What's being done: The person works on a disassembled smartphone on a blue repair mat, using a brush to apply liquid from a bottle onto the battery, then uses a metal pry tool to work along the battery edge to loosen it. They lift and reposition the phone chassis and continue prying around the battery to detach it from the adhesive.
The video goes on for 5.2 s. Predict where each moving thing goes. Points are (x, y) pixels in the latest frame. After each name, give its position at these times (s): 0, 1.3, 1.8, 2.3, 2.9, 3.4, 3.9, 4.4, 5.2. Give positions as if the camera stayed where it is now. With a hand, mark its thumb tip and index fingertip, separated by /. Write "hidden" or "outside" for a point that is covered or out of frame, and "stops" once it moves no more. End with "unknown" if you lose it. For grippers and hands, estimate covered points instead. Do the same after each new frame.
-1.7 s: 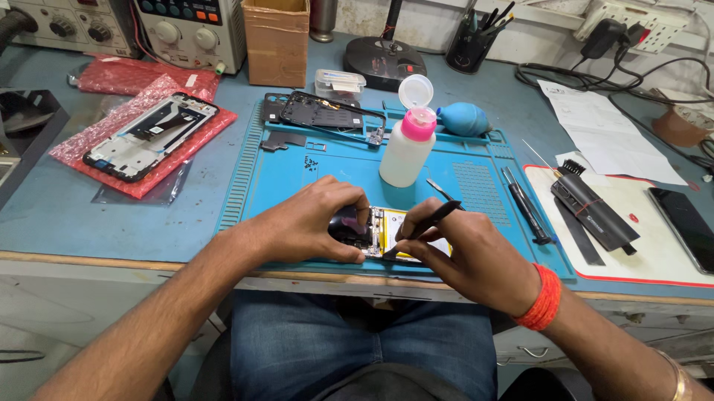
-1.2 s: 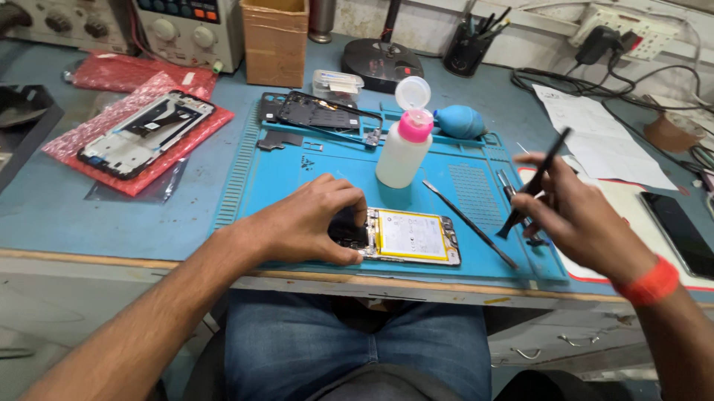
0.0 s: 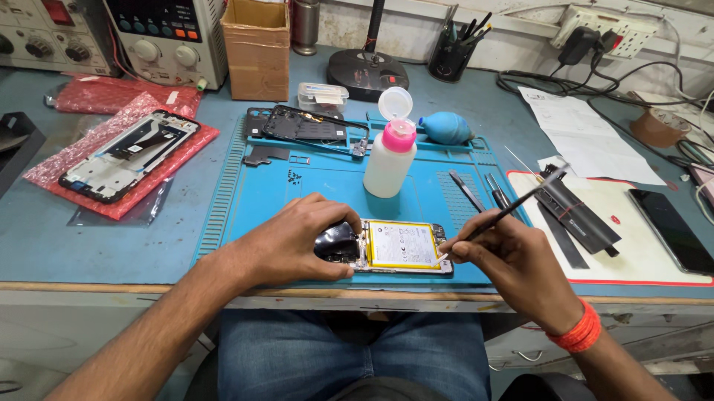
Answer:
double-ended metal pry tool: (504, 212) (466, 206) (488, 222) (487, 216) (541, 239) (496, 253) (474, 250) (464, 263) (450, 262)
left hand: (348, 277)/(354, 235) (348, 277)/(355, 234) (348, 277)/(355, 234) (349, 277)/(354, 234) (346, 274)/(368, 221) (347, 275)/(372, 219) (348, 275)/(370, 219) (348, 274)/(371, 223) (348, 273)/(362, 225)
right hand: (459, 246)/(461, 238) (437, 250)/(445, 249) (451, 258)/(457, 251) (446, 255)/(457, 251) (469, 259)/(478, 248) (436, 276)/(439, 262) (419, 272)/(421, 257) (412, 278)/(412, 267) (413, 269)/(415, 261)

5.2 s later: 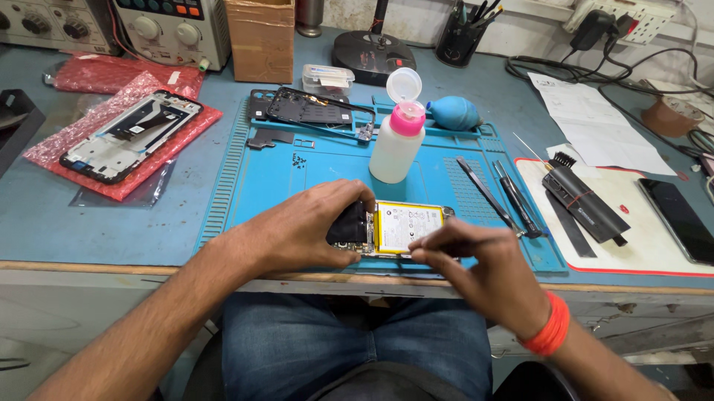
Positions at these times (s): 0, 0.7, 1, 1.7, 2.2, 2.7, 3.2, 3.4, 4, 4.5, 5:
double-ended metal pry tool: (457, 248) (427, 188) (450, 253) (422, 197) (457, 274) (457, 310) (457, 268) (455, 323) (448, 334) (449, 330) (446, 340)
right hand: (418, 256)/(420, 248) (402, 238)/(412, 231) (418, 260)/(413, 254) (400, 243)/(401, 233) (423, 273)/(415, 266) (414, 282)/(415, 272) (423, 262)/(423, 253) (412, 288)/(415, 274) (406, 290)/(420, 286) (410, 286)/(417, 282) (408, 291)/(411, 287)

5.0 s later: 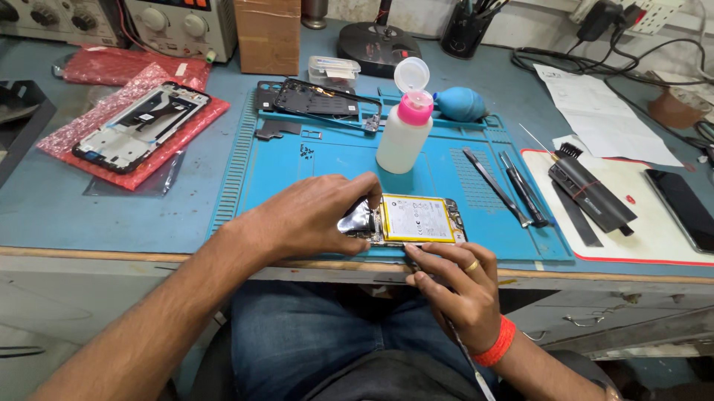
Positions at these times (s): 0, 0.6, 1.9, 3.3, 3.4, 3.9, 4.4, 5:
double-ended metal pry tool: (452, 329) (459, 316) (418, 332) (455, 315) (452, 324) (455, 321) (457, 316) (475, 277)
left hand: (365, 247)/(367, 204) (365, 249)/(384, 210) (379, 245)/(396, 214) (381, 247)/(403, 207) (377, 246)/(398, 207) (375, 251)/(417, 198) (379, 228)/(395, 183) (379, 244)/(406, 206)
right hand: (414, 281)/(418, 277) (418, 285)/(417, 270) (403, 305)/(396, 285) (422, 292)/(424, 280) (423, 295)/(422, 283) (423, 295)/(424, 281) (422, 294)/(422, 279) (426, 279)/(429, 252)

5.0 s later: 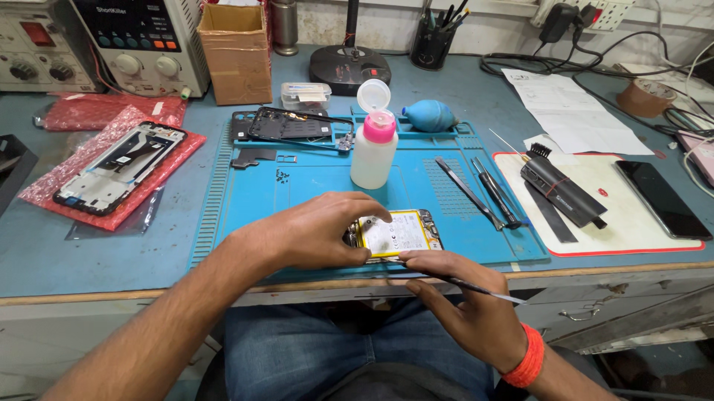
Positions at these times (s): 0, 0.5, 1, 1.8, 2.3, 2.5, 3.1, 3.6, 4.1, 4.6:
black flat-tipped brush-like tool: (470, 193) (470, 193) (467, 191) (437, 80) (431, 95) (430, 90) (430, 90) (431, 96) (431, 98) (437, 125)
double-ended metal pry tool: (457, 282) (458, 299) (454, 300) (428, 281) (424, 278) (420, 277) (414, 276) (421, 284) (423, 297) (426, 307)
left hand: (363, 258)/(387, 218) (451, 336)/(485, 304) (431, 305)/(438, 288) (396, 295)/(410, 275) (397, 277)/(401, 265) (398, 276)/(399, 264) (393, 277)/(400, 264) (386, 298)/(406, 265) (400, 291)/(403, 274) (399, 296)/(408, 278)
right hand: (411, 288)/(410, 262) (427, 310)/(428, 290) (462, 193)/(470, 187) (434, 71)/(436, 78) (421, 92)/(428, 97) (422, 85)/(429, 91) (421, 88)/(427, 92) (421, 91)/(425, 97) (426, 92)/(425, 102) (437, 114)/(432, 128)

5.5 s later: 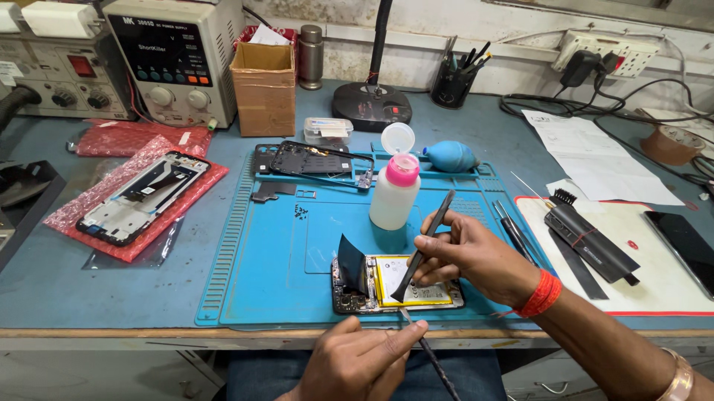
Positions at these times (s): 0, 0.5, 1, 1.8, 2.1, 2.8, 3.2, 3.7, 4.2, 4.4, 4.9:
black flat-tipped brush-like tool: (424, 245) (420, 246) (422, 266) (500, 132) (469, 119) (460, 175) (442, 241) (432, 254) (488, 127) (470, 122) (455, 145)
left hand: (400, 352)/(420, 323) (405, 365)/(418, 322) stops
right hand: (421, 238)/(421, 236) (414, 248)/(413, 236) (410, 283)/(415, 269) (494, 131)/(501, 127) (462, 112)/(471, 113) (462, 165)/(461, 171) (441, 236)/(444, 232) (421, 272)/(429, 259) (480, 126)/(489, 123) (462, 114)/(471, 115) (454, 132)/(449, 143)

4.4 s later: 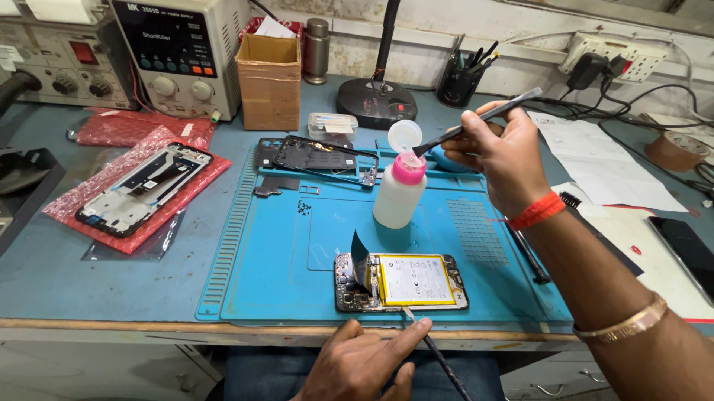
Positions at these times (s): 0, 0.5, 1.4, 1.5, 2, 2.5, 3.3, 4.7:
black flat-tipped brush-like tool: (476, 121) (460, 145) (447, 241) (446, 242) (447, 274) (509, 137) (462, 147) (432, 273)
right hand: (468, 113)/(477, 115) (459, 132)/(454, 142) (444, 242)/(445, 237) (441, 246)/(442, 237) (434, 290)/(439, 277) (495, 142)/(506, 136) (462, 137)/(458, 144) (418, 292)/(419, 280)

